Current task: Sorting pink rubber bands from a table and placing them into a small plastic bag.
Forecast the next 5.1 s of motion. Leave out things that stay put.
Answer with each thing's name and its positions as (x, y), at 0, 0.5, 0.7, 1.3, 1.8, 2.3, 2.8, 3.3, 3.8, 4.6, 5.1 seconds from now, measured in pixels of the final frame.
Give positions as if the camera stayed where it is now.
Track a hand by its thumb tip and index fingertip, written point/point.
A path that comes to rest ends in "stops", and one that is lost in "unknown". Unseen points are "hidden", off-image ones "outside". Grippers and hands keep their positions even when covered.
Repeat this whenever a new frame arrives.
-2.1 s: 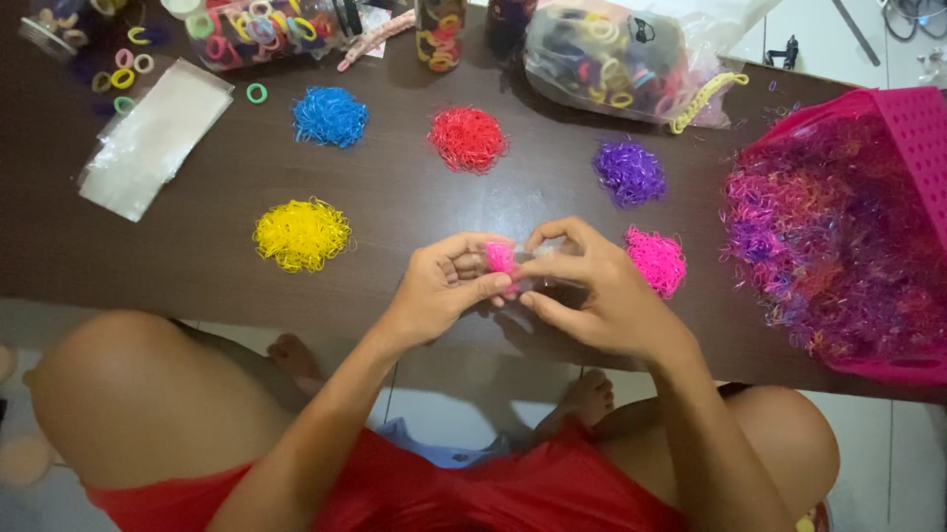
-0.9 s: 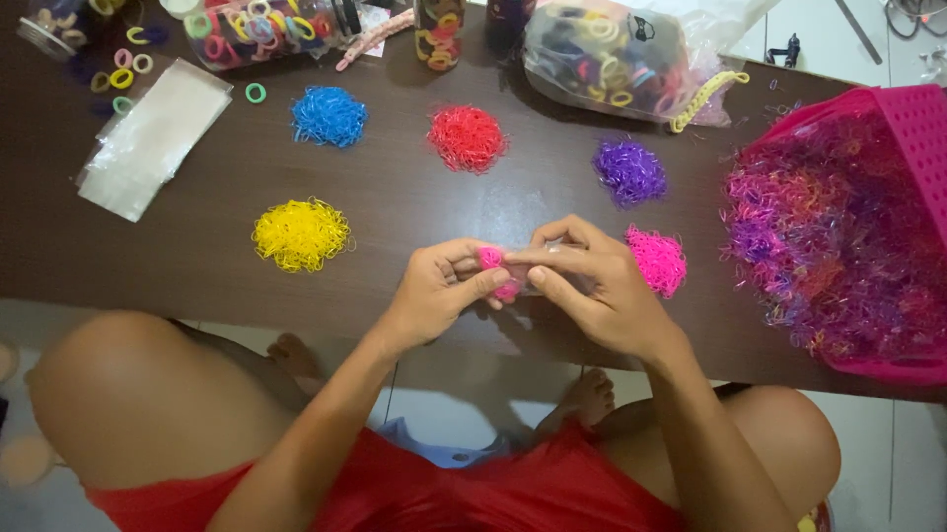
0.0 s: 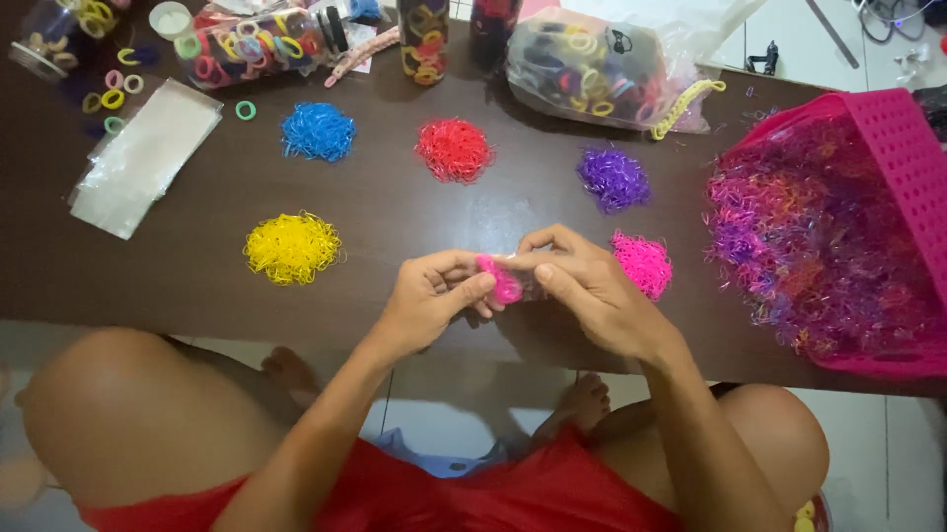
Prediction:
small clear plastic bag with pink rubber bands: (509, 278) (498, 287) (495, 288) (494, 287) (500, 279) (495, 274) (490, 267) (492, 266) (493, 268) (488, 273) (501, 271)
left hand: (491, 278)/(498, 265) (498, 286)/(502, 266) (500, 284)/(503, 269) (496, 282)/(500, 266) (509, 315)/(510, 242) (499, 302)/(495, 238) (501, 300)/(484, 233) (499, 300)/(484, 233) (500, 303)/(488, 234) (502, 306)/(494, 244) (490, 283)/(482, 217)
right hand: (544, 270)/(503, 268) (524, 281)/(488, 284) (514, 294)/(487, 290) (522, 290)/(508, 295) (521, 285)/(514, 311) (636, 213)/(618, 198) (614, 241)/(637, 231) (589, 255)/(589, 247) (577, 254)/(576, 241) (537, 298)/(532, 272) (526, 285)/(510, 292)

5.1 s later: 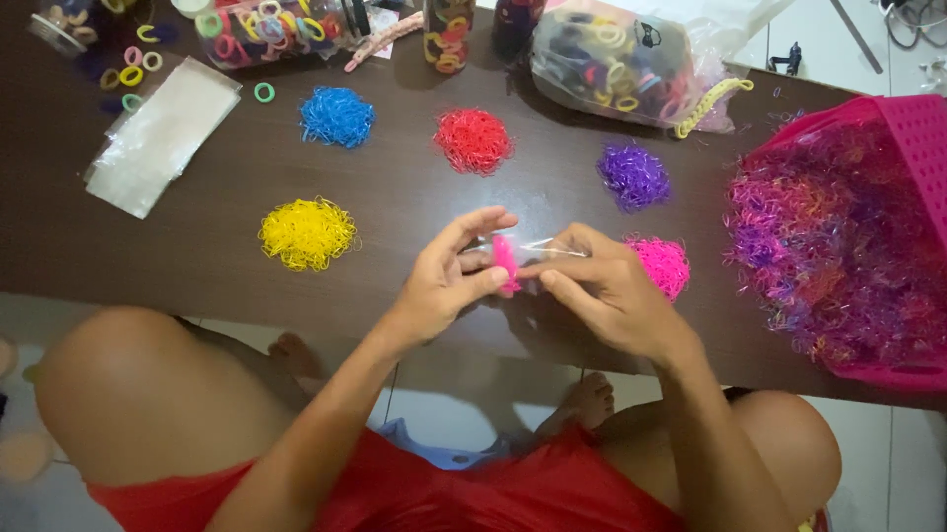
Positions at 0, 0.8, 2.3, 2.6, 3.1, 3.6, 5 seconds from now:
left hand: (508, 275)/(501, 208) (510, 281)/(513, 239) (512, 286)/(513, 250) stops
right hand: (545, 278)/(528, 285) (549, 279)/(528, 271) (538, 287)/(518, 273) (535, 294)/(509, 288) (545, 277)/(518, 266) (554, 274)/(523, 259) (580, 291)/(559, 264)

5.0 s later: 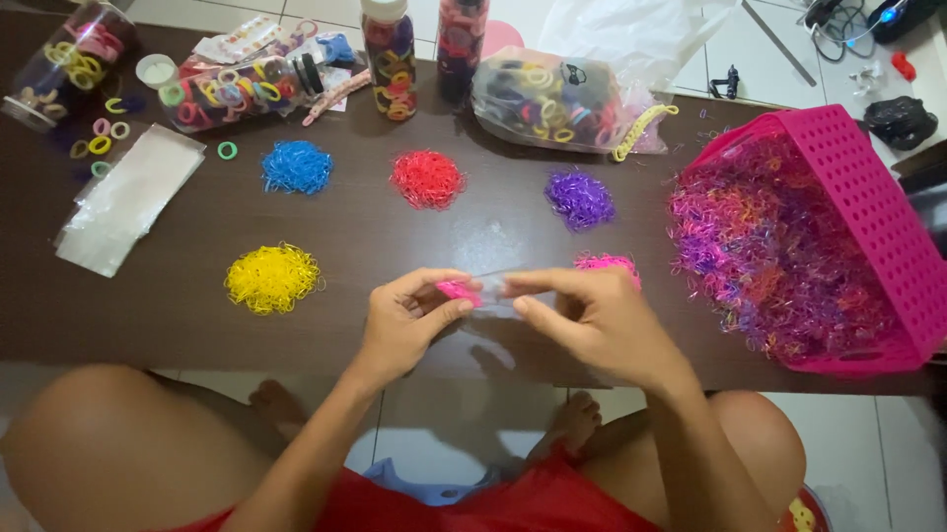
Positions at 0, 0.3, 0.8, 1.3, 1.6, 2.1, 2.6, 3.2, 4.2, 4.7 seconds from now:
small clear plastic bag with pink rubber bands: (476, 291) (466, 295) (465, 298) (469, 297) (466, 295) (466, 294) (463, 306) (449, 276) (469, 294) (465, 298)
pinch of loose pink rubber bands: hidden (549, 276) (549, 276) (549, 276) (549, 276) (549, 276) (549, 276) (549, 276) (514, 276) hidden
left hand: (478, 307)/(471, 276) (475, 311)/(470, 280) (476, 317)/(471, 282) (473, 315)/(470, 281) (471, 310)/(465, 279) (480, 315)/(467, 262) (471, 317)/(478, 269) (469, 304)/(445, 244) (470, 317)/(475, 263) (473, 318)/(476, 264)
right hand: (530, 309)/(508, 286) (496, 316)/(470, 294) (495, 307)/(465, 310) (510, 298)/(475, 305) (512, 308)/(477, 288) (507, 303)/(471, 290) (505, 310)/(479, 297) (573, 273)/(572, 259) (524, 280)/(526, 273) (492, 341)/(484, 318)

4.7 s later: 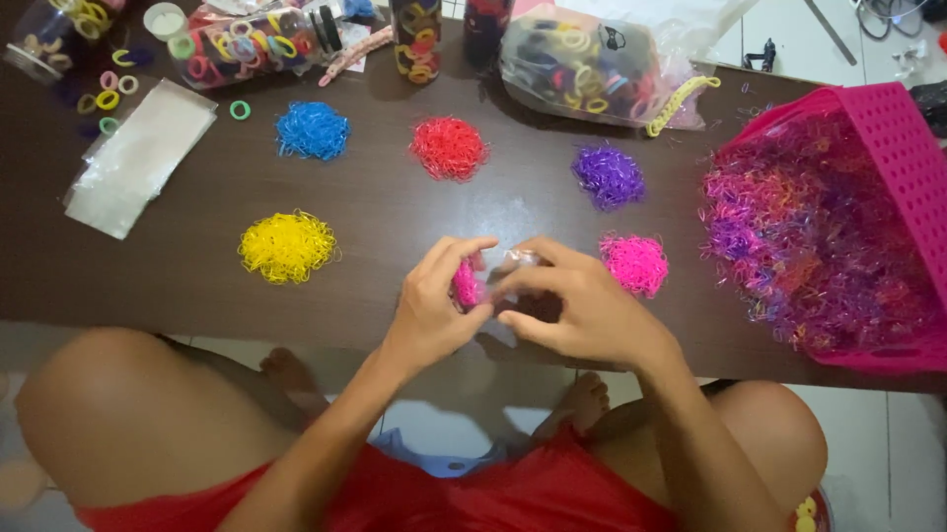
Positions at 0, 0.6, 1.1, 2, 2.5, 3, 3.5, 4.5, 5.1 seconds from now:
small clear plastic bag with pink rubber bands: (482, 279) (503, 269) (498, 270) (496, 275) (484, 259) (473, 248) (476, 250) (496, 273) (493, 272)
left hand: (489, 299)/(496, 244) (485, 282)/(489, 242) (489, 282)/(493, 248) (489, 289)/(495, 259) (464, 258)/(476, 237) (463, 261)/(465, 223) (470, 264)/(469, 224) (485, 284)/(487, 246) (487, 284)/(490, 248)
right hand: (510, 325)/(502, 301) (532, 283)/(509, 281) (525, 301)/(506, 277) (516, 301)/(499, 270) (612, 223)/(566, 219) (563, 273)/(564, 265) (567, 276)/(573, 271) (536, 279)/(518, 267) (533, 268)/(509, 253)

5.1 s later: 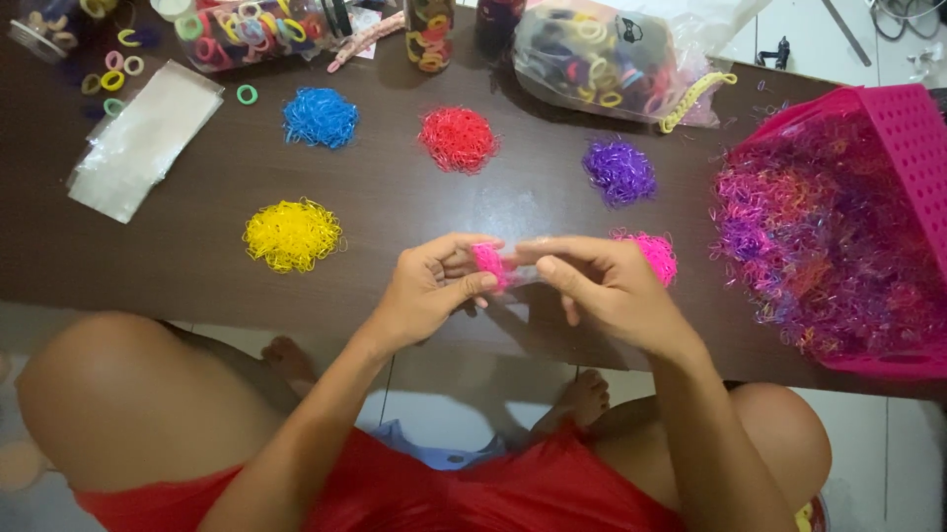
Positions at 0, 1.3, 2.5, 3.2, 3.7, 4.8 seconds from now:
left hand: (496, 278)/(499, 242) (502, 280)/(509, 256) (495, 265)/(499, 245) (481, 247)/(485, 239) (487, 265)/(481, 247) (491, 264)/(481, 237)
right hand: (544, 263)/(520, 247) (532, 276)/(502, 260) (550, 254)/(531, 239) (512, 261)/(516, 261) (517, 253)/(508, 252) (509, 264)/(510, 236)

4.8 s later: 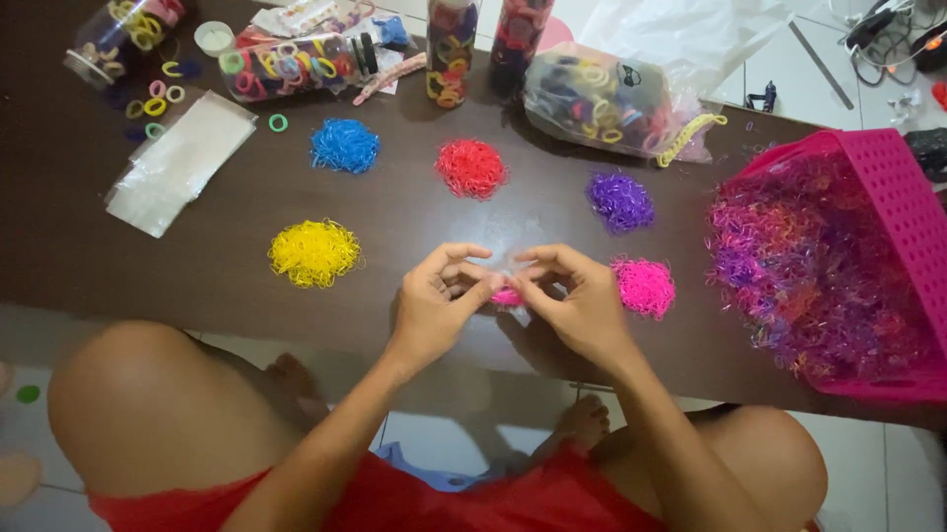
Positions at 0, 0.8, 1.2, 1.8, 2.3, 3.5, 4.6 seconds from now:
left hand: (499, 284)/(490, 258) (503, 290)/(493, 263) (502, 296)/(492, 262) (497, 292)/(489, 264) (494, 288)/(482, 258) (495, 289)/(472, 240) (505, 304)/(486, 251)
right hand: (516, 284)/(517, 258) (513, 285)/(517, 262) (514, 306)/(516, 261) (514, 290)/(517, 262) (523, 286)/(523, 255) (514, 279)/(520, 248) (539, 268)/(554, 226)

